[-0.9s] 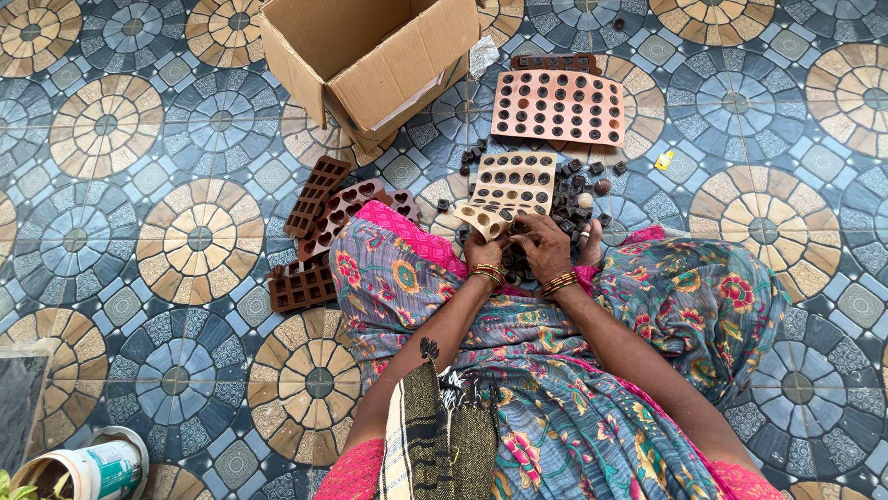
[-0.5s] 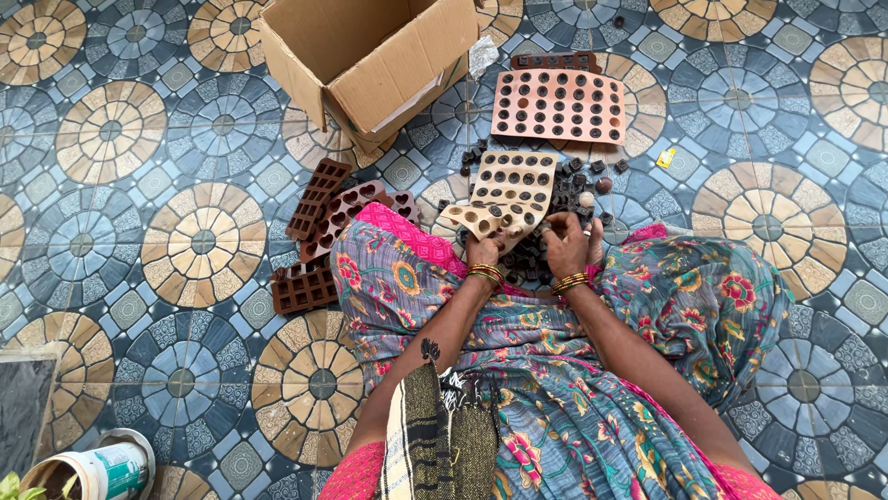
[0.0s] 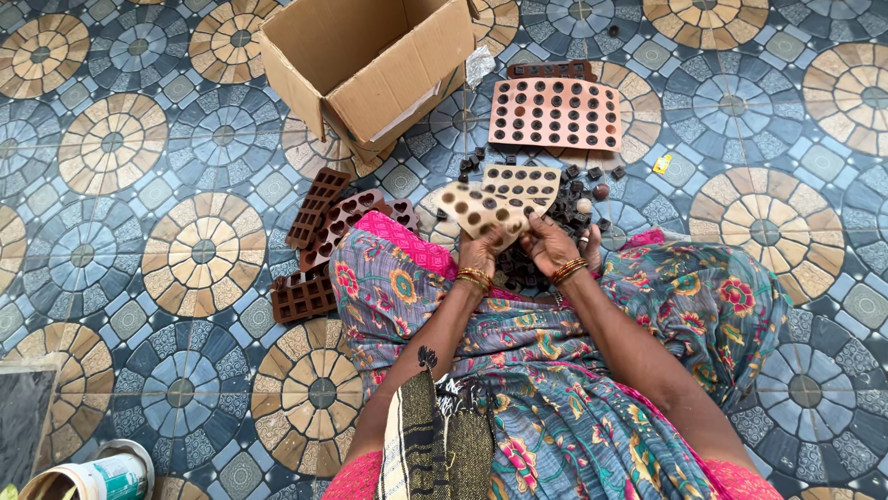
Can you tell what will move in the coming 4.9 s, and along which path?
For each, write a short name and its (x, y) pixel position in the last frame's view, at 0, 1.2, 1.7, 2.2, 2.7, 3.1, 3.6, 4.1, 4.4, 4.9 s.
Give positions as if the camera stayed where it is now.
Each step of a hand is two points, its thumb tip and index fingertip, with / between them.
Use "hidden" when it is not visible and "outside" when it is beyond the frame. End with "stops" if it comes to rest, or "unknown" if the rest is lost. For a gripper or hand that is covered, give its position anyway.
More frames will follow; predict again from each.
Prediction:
left hand: (492, 226)/(487, 218) (497, 233)/(484, 225) (501, 236)/(489, 227) (491, 233)/(483, 222) (509, 235)/(507, 231) (507, 234)/(510, 231) (502, 231)/(499, 223) (511, 233)/(504, 225) stops
right hand: (533, 216)/(530, 218) (519, 233)/(522, 223) (509, 239)/(515, 225) (537, 236)/(534, 226) (519, 240)/(515, 228) (509, 240)/(513, 221) (527, 234)/(529, 224) (521, 242)/(519, 231) (519, 238)/(520, 223) (525, 223)/(526, 219)

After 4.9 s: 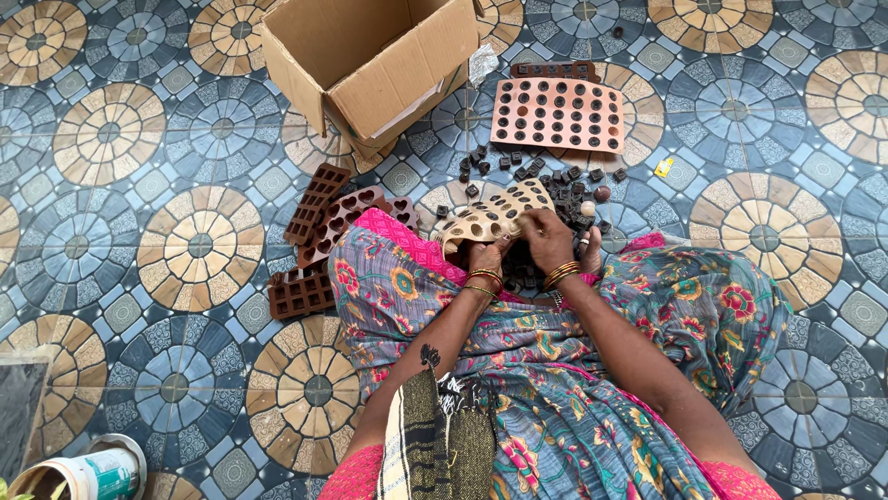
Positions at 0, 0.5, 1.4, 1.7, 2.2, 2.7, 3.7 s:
left hand: (509, 233)/(504, 221) (494, 226)/(491, 217) (510, 232)/(501, 240) (512, 237)/(506, 236) (499, 226)/(489, 218) stops
right hand: (526, 220)/(527, 216) (530, 238)/(532, 222) (519, 237)/(525, 221) (523, 237)/(528, 225) (540, 235)/(539, 223) (526, 242)/(528, 225) (530, 233)/(531, 228)

